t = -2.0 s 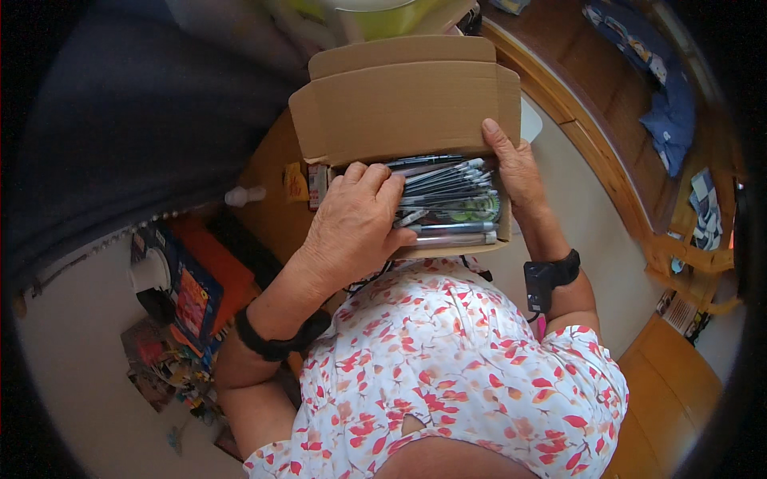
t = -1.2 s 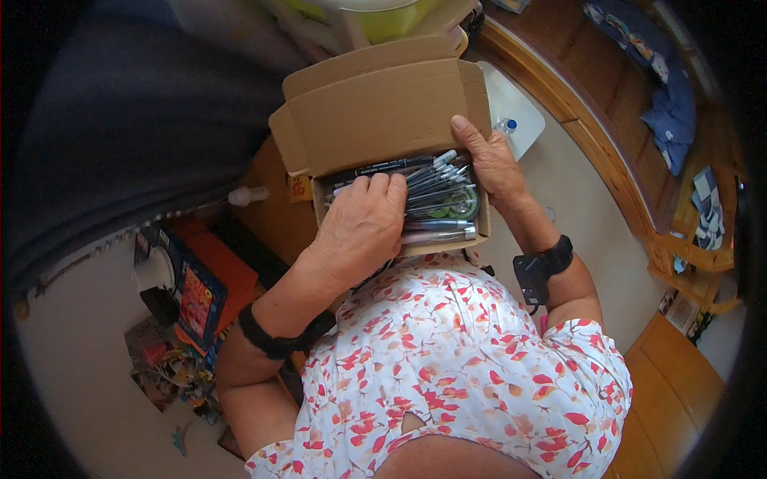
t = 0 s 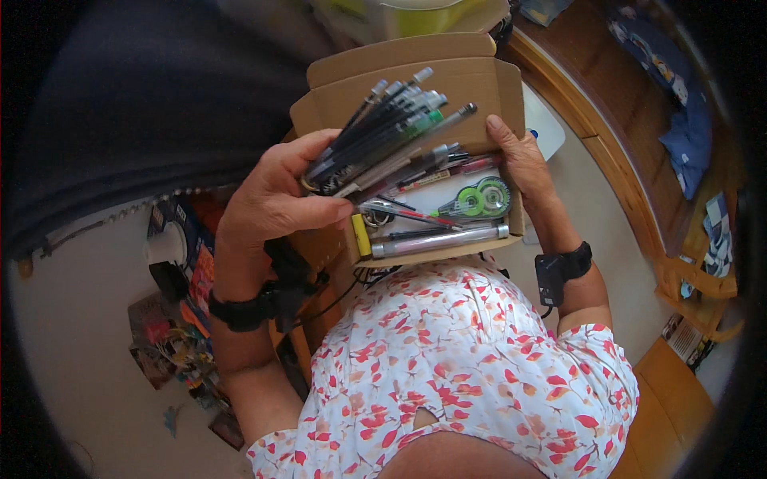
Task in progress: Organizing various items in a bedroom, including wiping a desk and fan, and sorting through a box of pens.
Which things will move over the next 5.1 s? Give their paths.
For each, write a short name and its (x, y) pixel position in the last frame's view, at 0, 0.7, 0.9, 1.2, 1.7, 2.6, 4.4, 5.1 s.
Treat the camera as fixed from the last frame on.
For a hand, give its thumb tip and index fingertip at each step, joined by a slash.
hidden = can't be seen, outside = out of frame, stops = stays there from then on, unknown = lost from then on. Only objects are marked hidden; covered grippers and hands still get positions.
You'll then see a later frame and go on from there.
bunch of pens and refills: (378, 138) (345, 138) (345, 138) (348, 134) (398, 174) (438, 182) (440, 213) (439, 221)
left hand: (353, 205)/(367, 146) (329, 208)/(342, 156) (330, 208)/(341, 155) (335, 205)/(343, 149) (374, 220)/(384, 164) (407, 208)/(432, 164) (417, 214)/(413, 185) (408, 238)/(417, 214)

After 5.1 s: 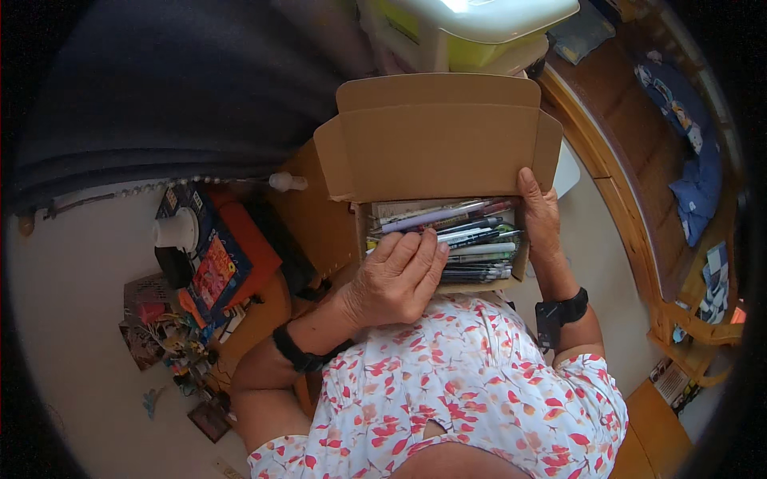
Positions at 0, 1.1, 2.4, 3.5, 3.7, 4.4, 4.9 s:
brown cardboard box: (437, 192) (433, 191) (425, 194) (432, 171) (428, 169) stops
bunch of pens and refills: (458, 254) (452, 251) (452, 263) (436, 236) (440, 232) (441, 228) (438, 218)
left hand: (426, 266)/(439, 245) (420, 230)/(430, 207) (437, 248)/(416, 217) (386, 225)/(393, 202) (403, 250)/(418, 236) (403, 248)/(409, 237) (404, 228)/(399, 211)
right hand: (525, 170)/(507, 162) (521, 164)/(501, 158) (506, 162)/(487, 158) (514, 142)/(493, 144) (514, 137)/(491, 140) (510, 134)/(490, 139) (504, 134)/(486, 139)

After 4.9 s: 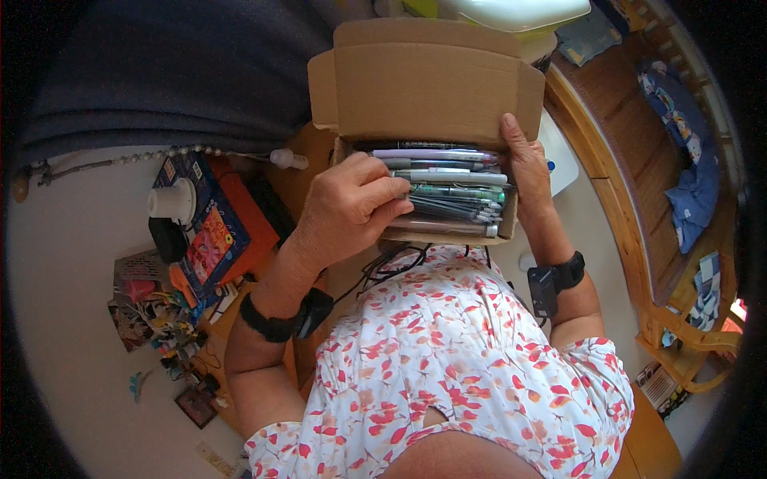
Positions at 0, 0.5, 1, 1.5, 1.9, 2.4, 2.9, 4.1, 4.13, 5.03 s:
metal key ring with charms: hidden hidden hidden (377, 195) (377, 194) (375, 198) hidden hidden hidden (355, 193)
left hand: (405, 204)/(400, 185) (384, 229)/(397, 194) (377, 220)/(393, 193) (293, 162)/(293, 154) (315, 183)/(339, 178) (344, 204)/(346, 169) (368, 200)/(343, 158) (362, 222)/(363, 217) (362, 220)/(362, 214) (330, 188)/(338, 196)

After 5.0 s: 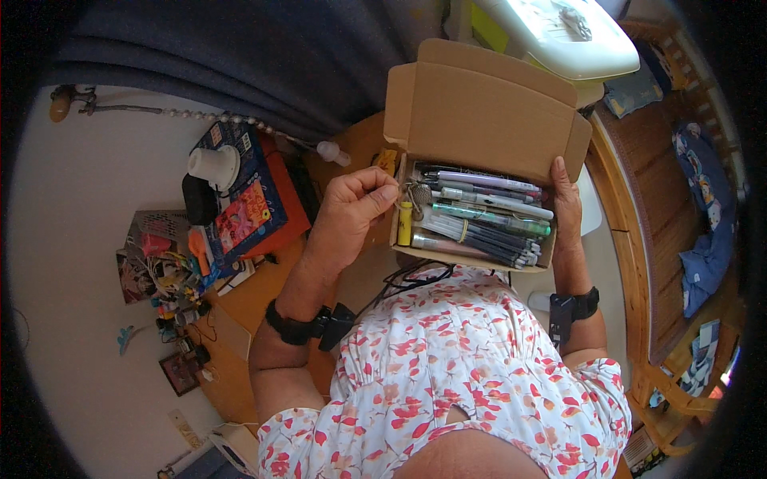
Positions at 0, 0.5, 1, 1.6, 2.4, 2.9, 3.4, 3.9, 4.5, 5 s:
brown cardboard box: (482, 165) (481, 165) (481, 165) (481, 166) (482, 157) (471, 148) (465, 157) (455, 189) (439, 190) (305, 177)
bunch of pens and refills: (483, 222) (483, 221) (482, 221) (482, 220) (478, 212) (468, 202) (461, 200) hidden hidden hidden
metal key ring with charms: (416, 194) (414, 190) (412, 188) (415, 190) (414, 189) (402, 182) (399, 183) hidden hidden hidden
left hand: (394, 184)/(399, 194) (399, 181)/(400, 192) (391, 177)/(397, 184) (400, 183)/(399, 192) (374, 169)/(402, 171) (345, 149)/(401, 154) (334, 151)/(391, 158) (321, 154)/(387, 149) (371, 205)/(374, 173) (273, 226)/(266, 196)
right hand: (563, 158)/(538, 155) (562, 158)/(538, 159) (562, 159)/(539, 158) (562, 159)/(539, 158) (559, 155)/(538, 152) (554, 168)/(531, 150) (555, 152)/(525, 143) (540, 170)/(516, 140) (518, 161)/(507, 118) (515, 105)/(494, 101)

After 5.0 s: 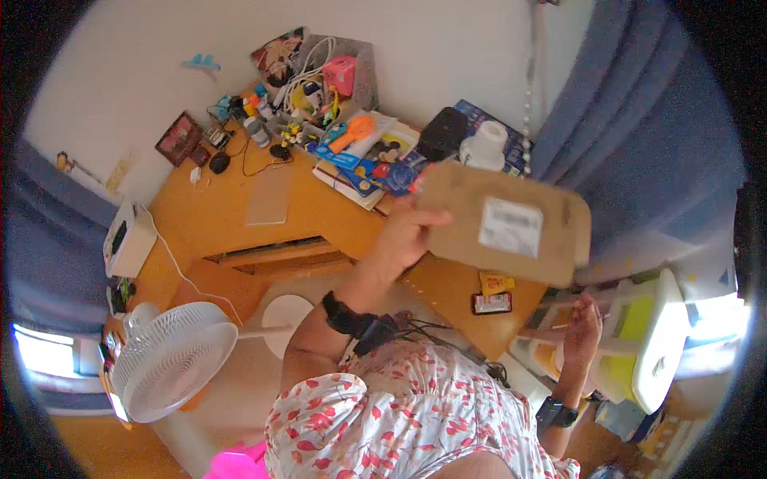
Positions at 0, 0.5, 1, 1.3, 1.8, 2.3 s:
brown cardboard box: (503, 224) (353, 163) (377, 188) (389, 183) (419, 180) (434, 188)
left hand: (447, 218)/(455, 193) (328, 207)/(316, 198) (355, 226)/(346, 220) (375, 220)/(358, 210) (412, 210)/(391, 201) (433, 217)/(415, 205)
right hand: (596, 306)/(587, 292) (559, 295)/(562, 290) (555, 303)/(569, 312) (558, 310)/(572, 315) (568, 320)/(575, 320) (564, 318)/(572, 316)

